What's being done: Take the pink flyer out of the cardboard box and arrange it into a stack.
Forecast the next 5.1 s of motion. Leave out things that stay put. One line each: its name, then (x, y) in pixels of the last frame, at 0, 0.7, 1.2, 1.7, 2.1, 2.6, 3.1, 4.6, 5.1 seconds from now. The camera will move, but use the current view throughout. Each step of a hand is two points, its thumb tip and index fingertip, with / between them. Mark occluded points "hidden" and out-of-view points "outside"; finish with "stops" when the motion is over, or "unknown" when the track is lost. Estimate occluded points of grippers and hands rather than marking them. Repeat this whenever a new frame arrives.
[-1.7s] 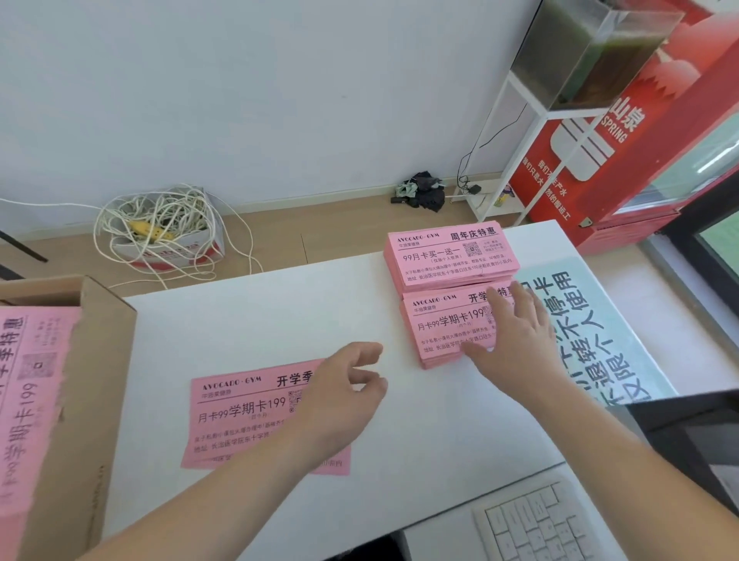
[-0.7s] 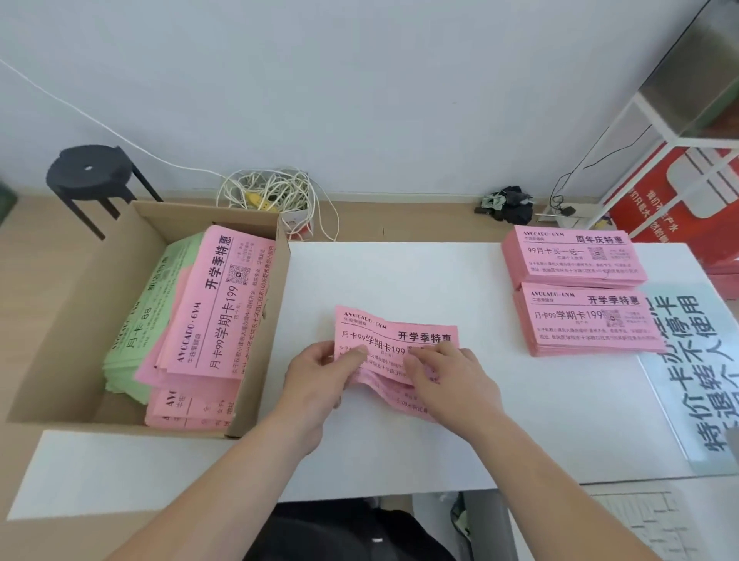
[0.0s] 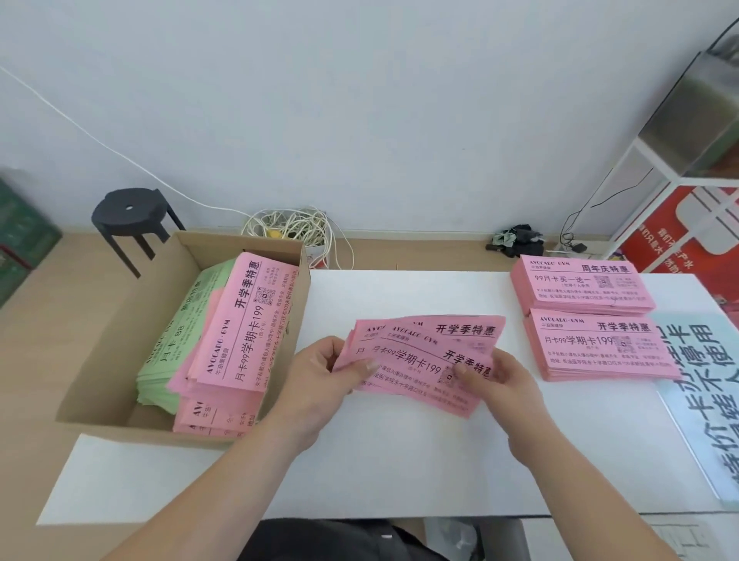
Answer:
thin bunch of pink flyers: (420, 362) (432, 383) (432, 394) (439, 370) (437, 371) (434, 357) (441, 352) (582, 357) (603, 350)
left hand: (373, 364)/(361, 366) (347, 366)/(362, 371) (384, 371)/(392, 349) (391, 354)/(398, 344) (388, 368)/(391, 358) (397, 362)/(395, 342) (392, 354)/(416, 331) (561, 349)/(565, 318) (457, 324)/(454, 304)
right hand: (458, 368)/(467, 354) (499, 380)/(494, 384) (467, 369)/(473, 371) (505, 367)/(495, 334) (493, 379)/(487, 352) (484, 370)/(488, 335) (515, 358)/(501, 342) (615, 376)/(645, 316) (478, 323)/(484, 301)

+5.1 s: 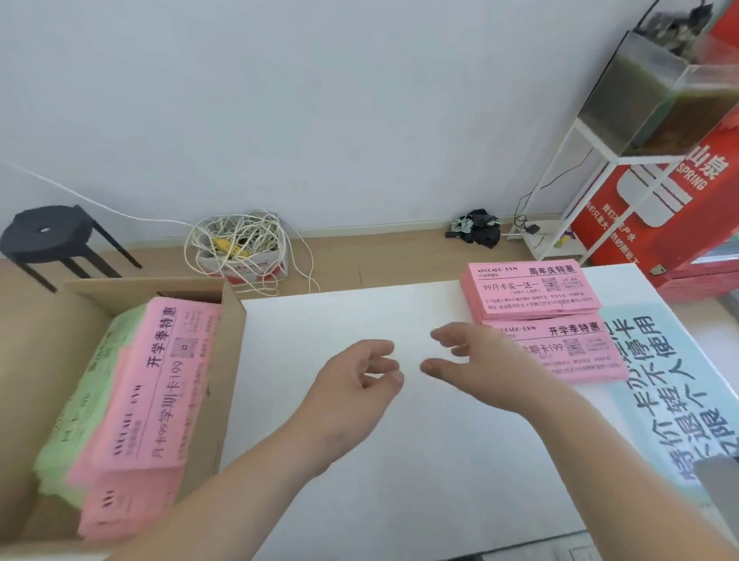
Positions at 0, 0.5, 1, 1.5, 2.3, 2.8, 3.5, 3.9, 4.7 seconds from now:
bunch of pink flyers: (159, 384) (159, 384) (149, 386) (155, 383) (217, 353) (376, 393) (365, 387) stops
left hand: (396, 369)/(394, 343) (66, 413)/(79, 388) (107, 413)/(117, 380) (128, 393)/(116, 401) (155, 362)/(179, 318) (325, 372)/(313, 352) (284, 414)/(289, 382) (298, 414)/(312, 377) (305, 414)/(309, 375)
right hand: (421, 361)/(430, 329) (165, 363)/(155, 346) (151, 373)/(108, 341) (176, 377)/(95, 346) (233, 308)/(196, 284) (364, 382)/(378, 365) (360, 401)/(359, 377) (369, 389)/(369, 366) (342, 363)/(358, 392)

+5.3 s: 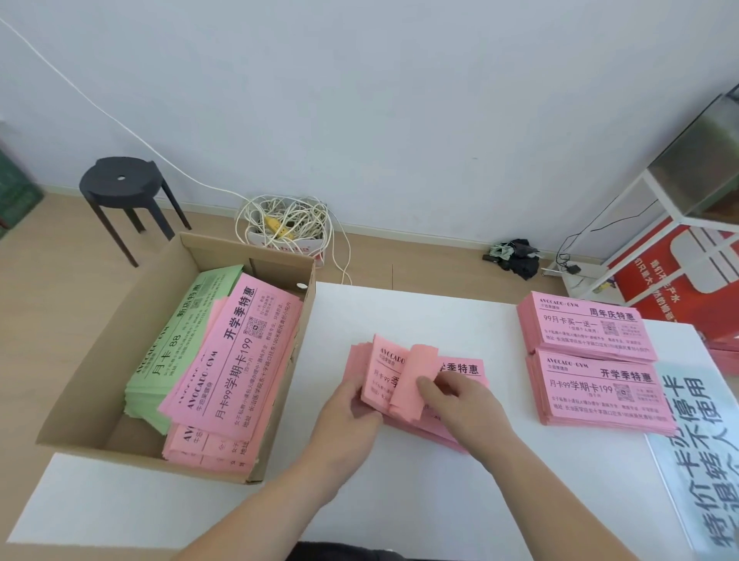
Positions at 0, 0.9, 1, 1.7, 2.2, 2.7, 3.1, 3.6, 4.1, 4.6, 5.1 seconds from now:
bunch of pink flyers: (423, 387) (421, 385) (420, 385) (426, 387) (421, 385) (429, 384) (433, 382) (441, 373) (435, 379) (434, 383) (439, 365)
left hand: (373, 416)/(390, 381) (363, 416)/(359, 378) (361, 416)/(365, 376) (399, 437)/(406, 379) (368, 407)/(388, 363) (410, 340)/(393, 358) (384, 357)/(395, 349) (382, 369)/(385, 360) (372, 384)/(393, 365) (377, 387)/(392, 361) (378, 366)/(388, 348)
right hand: (424, 375)/(425, 395) (424, 384)/(426, 396) (427, 383)/(427, 396) (424, 375)/(426, 396) (431, 378)/(441, 403) (437, 361)/(433, 397) (482, 390)/(504, 354) (502, 391)/(503, 380) (497, 396)/(487, 388) (484, 404)/(483, 372) (477, 379)/(487, 370)

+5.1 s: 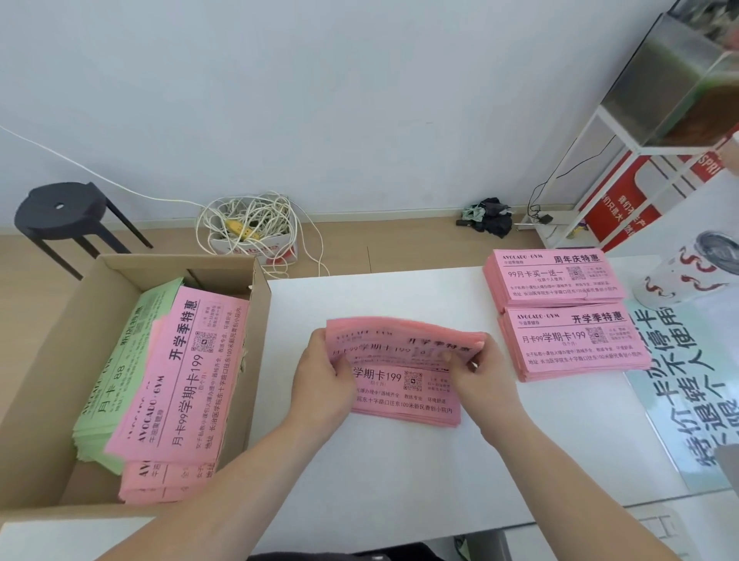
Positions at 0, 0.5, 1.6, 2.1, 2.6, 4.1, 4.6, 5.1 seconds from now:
bunch of pink flyers: (404, 345) (407, 339) (477, 335) (579, 338) (573, 338) (579, 335) stops
bunch of pink flyers: (404, 391) (404, 391) (404, 391) (404, 391) (404, 391) (379, 377) stops
left hand: (341, 357)/(348, 337) (335, 352)/(335, 345) (421, 351)/(431, 344) (550, 344)/(550, 310) (535, 364)/(536, 332) (378, 448)/(387, 390) (343, 392)/(345, 365) (326, 404)/(325, 372)
right hand: (445, 351)/(454, 340) (461, 361)/(453, 342) (547, 335)/(544, 322) (640, 335)/(643, 316) (633, 332)/(628, 310) (379, 368)/(399, 371) (366, 366)/(390, 377) (371, 366)/(389, 372)

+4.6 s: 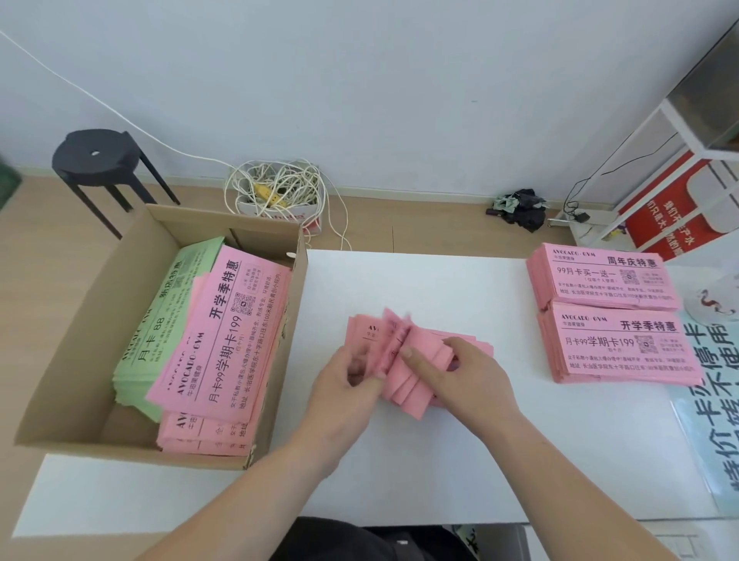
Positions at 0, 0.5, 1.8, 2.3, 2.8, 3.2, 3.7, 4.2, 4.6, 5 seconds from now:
bunch of pink flyers: (416, 361) (414, 364) (411, 365) (423, 368) (428, 374) (447, 364) (458, 353) (448, 336) (558, 318) (641, 331)
left hand: (380, 372)/(385, 345) (360, 381)/(361, 349) (359, 394)/(372, 356) (383, 329)/(380, 346) (398, 367)/(383, 345) (388, 358)/(389, 344) (403, 359)/(390, 331) (377, 350)/(380, 329) (473, 333)/(489, 309) (581, 338)/(575, 321)
right hand: (406, 348)/(426, 362) (411, 349)/(427, 357) (406, 354)/(422, 361) (419, 334)/(447, 384) (454, 388)/(430, 355) (486, 376)/(489, 338) (497, 358)/(504, 322) (498, 349)/(488, 330) (614, 317)/(597, 303) (687, 333)/(680, 316)

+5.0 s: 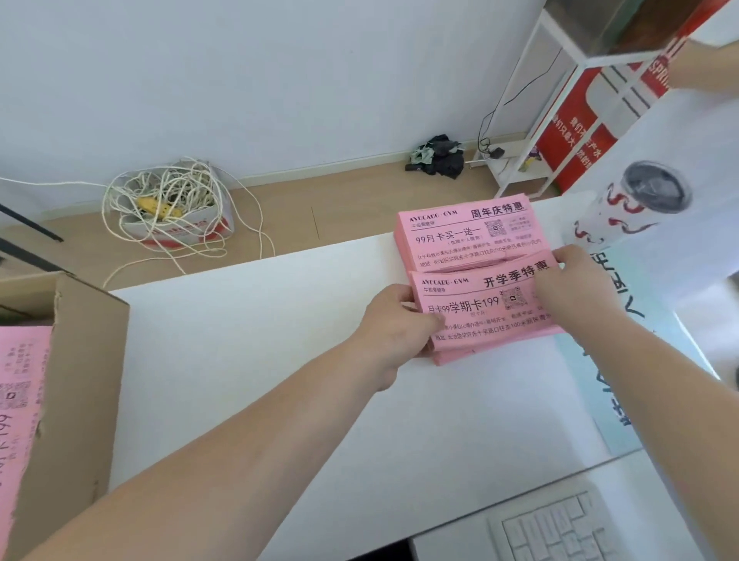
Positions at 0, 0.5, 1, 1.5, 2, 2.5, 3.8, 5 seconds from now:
bunch of pink flyers: (487, 302) (493, 306) (499, 302) (495, 306) (460, 323) stops
loose bunch of pink flyers: (18, 411) (18, 411) (18, 411) (18, 411) (18, 411) (56, 431) (20, 346) (266, 375)
left hand: (437, 320)/(432, 300) (430, 328)/(408, 292) (456, 354)/(441, 281) (461, 348)/(442, 293) (165, 399)/(159, 345) outside outside (235, 464)/(247, 419)
right hand: (549, 283)/(544, 262) (554, 292)/(566, 263) (511, 295)/(545, 259) (503, 355)/(535, 262) (208, 347)/(224, 312) outside outside (234, 379)/(280, 358)

